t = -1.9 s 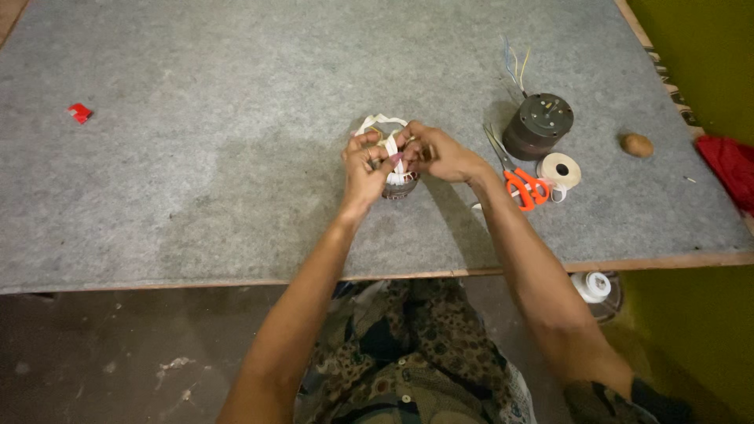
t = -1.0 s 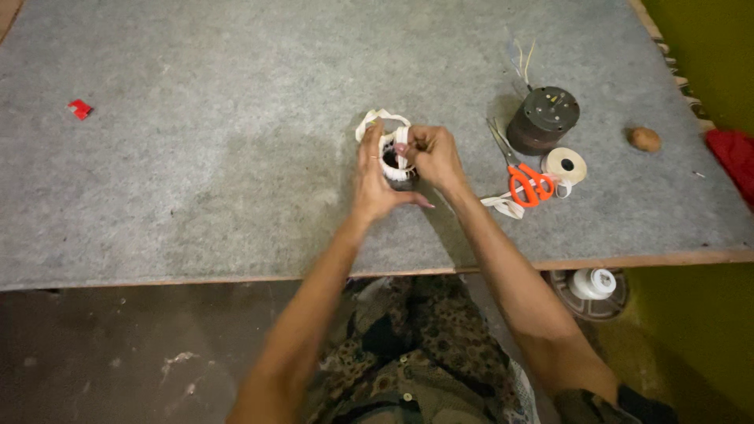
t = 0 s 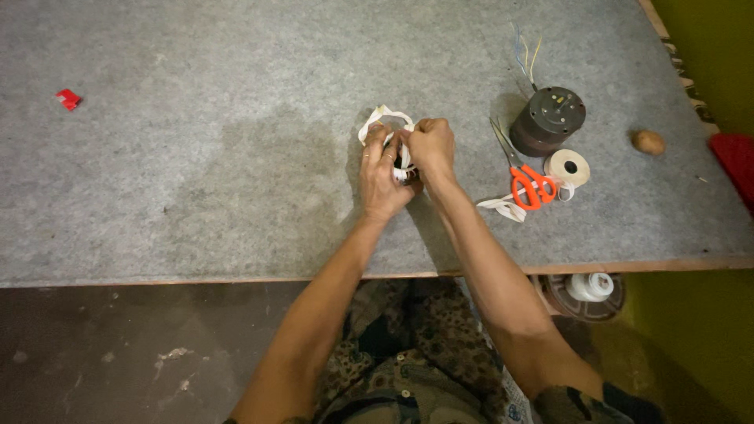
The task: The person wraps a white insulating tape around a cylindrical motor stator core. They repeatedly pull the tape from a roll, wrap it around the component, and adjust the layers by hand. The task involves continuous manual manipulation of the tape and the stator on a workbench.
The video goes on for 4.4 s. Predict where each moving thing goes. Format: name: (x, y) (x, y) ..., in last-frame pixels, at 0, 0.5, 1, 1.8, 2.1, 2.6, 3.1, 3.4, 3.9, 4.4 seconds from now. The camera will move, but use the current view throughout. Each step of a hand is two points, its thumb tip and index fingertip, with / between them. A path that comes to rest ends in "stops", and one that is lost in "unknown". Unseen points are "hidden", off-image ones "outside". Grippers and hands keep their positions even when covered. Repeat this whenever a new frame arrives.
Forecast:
long white tape strip: (401, 125) (402, 125) (396, 124) (410, 112) (441, 96) (479, 139) (458, 181) (445, 174) (438, 195) (440, 195)
left hand: (416, 174)/(397, 132) (415, 181)/(397, 134) (415, 168)/(400, 156) (400, 148)/(389, 146) (392, 146)/(390, 145) stops
right hand: (404, 132)/(409, 138) (409, 134)/(412, 144) (401, 134)/(404, 137) (414, 100)/(416, 103) (474, 64)/(475, 70) (527, 115)/(526, 121) (484, 211)/(466, 190) (456, 203)/(452, 200) (480, 183)/(493, 182) (468, 205)/(483, 197)

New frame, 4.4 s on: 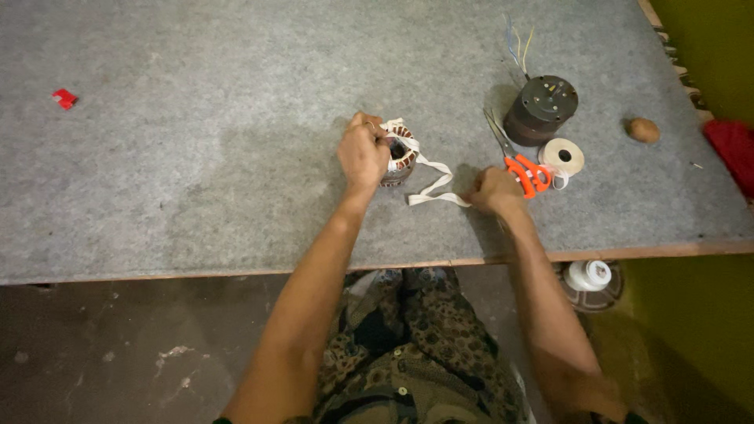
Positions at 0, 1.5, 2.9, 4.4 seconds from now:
long white tape strip: (436, 188) (432, 191) (427, 203) (422, 217)
right hand: (464, 199)/(479, 190) (459, 187)/(469, 185) (424, 189)/(430, 197) (407, 193)/(407, 192)

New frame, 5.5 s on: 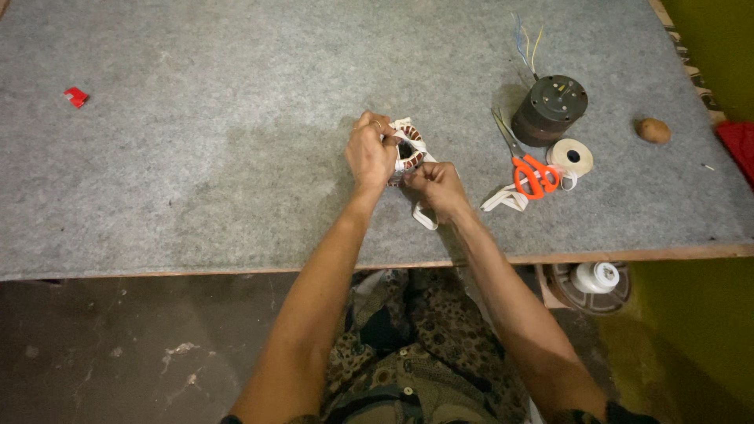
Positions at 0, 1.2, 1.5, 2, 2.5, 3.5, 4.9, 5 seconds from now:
motor stator core: (405, 155) (405, 155) (404, 155) (404, 155) (398, 154) (391, 153) stops
long white tape strip: (424, 212) (442, 167) (441, 166) (433, 157) (416, 176) (418, 198) stops
left hand: (394, 138)/(391, 134) (393, 137)/(391, 135) (392, 135)/(390, 129) (399, 145)/(397, 144) (400, 177)/(403, 169) (396, 190)/(403, 181) (397, 200)/(403, 192) (398, 201)/(404, 191)
right hand: (407, 177)/(418, 186) (411, 177)/(414, 177) (410, 178)/(412, 175) (413, 182)/(417, 176) (412, 187)/(428, 177) (399, 150)/(394, 143) (394, 146)/(397, 141) (392, 149)/(396, 143)

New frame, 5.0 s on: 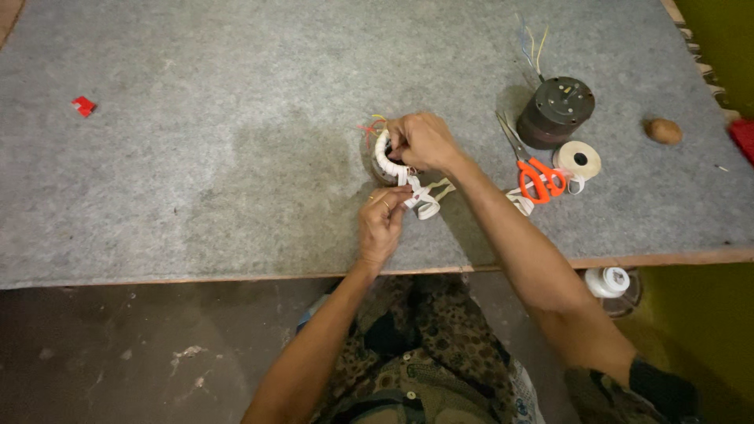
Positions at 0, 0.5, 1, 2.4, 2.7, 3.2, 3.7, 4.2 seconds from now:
long white tape strip: (424, 198) (423, 198) (428, 196) (417, 131) (429, 126) (409, 188) (408, 176) (409, 131)
right hand: (395, 154)/(400, 147) (397, 142)/(405, 137) (400, 165)/(398, 158) (444, 39)/(445, 42) (465, 51)/(462, 49) (407, 162)/(401, 156) (408, 137)/(409, 129) (410, 71)/(417, 66)

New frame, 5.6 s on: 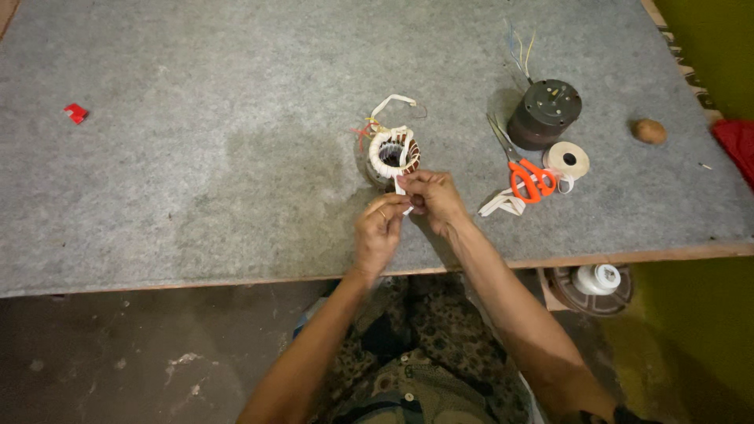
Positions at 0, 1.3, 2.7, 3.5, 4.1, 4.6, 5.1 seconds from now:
long white tape strip: (403, 153) (399, 187) (409, 161) (410, 169) (407, 169) (403, 173) (404, 184)
left hand: (402, 209)/(407, 204) (399, 185)/(398, 185) (391, 174)/(399, 165) (398, 186)/(400, 167) (394, 174)/(402, 169) stops
right hand: (401, 178)/(403, 185) (405, 186)/(397, 171) (410, 155)/(410, 160) (411, 174)/(407, 169) (412, 190)/(404, 180) (433, 155)/(422, 140) (407, 167)/(401, 158)

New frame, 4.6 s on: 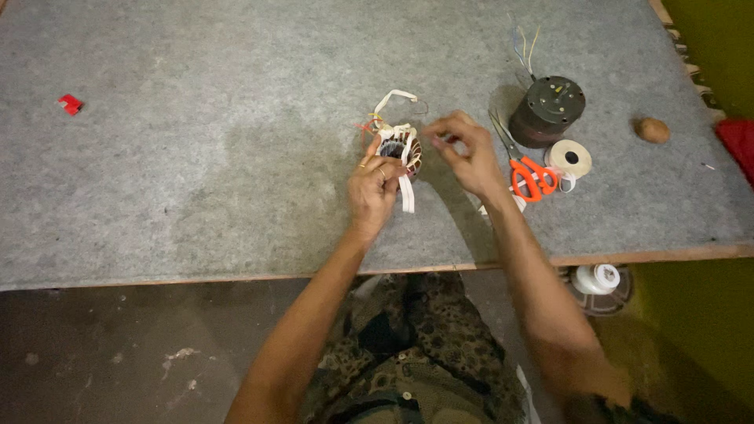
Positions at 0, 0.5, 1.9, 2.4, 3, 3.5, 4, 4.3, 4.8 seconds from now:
long white tape strip: (406, 171) (408, 183) (408, 127) (404, 134) stops
right hand: (437, 153)/(427, 138) (411, 165)/(404, 157) (411, 100)/(418, 89) (415, 137)/(427, 142) (400, 155)/(413, 150) (404, 148)/(405, 142) (402, 144)/(409, 138) (400, 137)/(409, 139) (402, 122)/(413, 132)

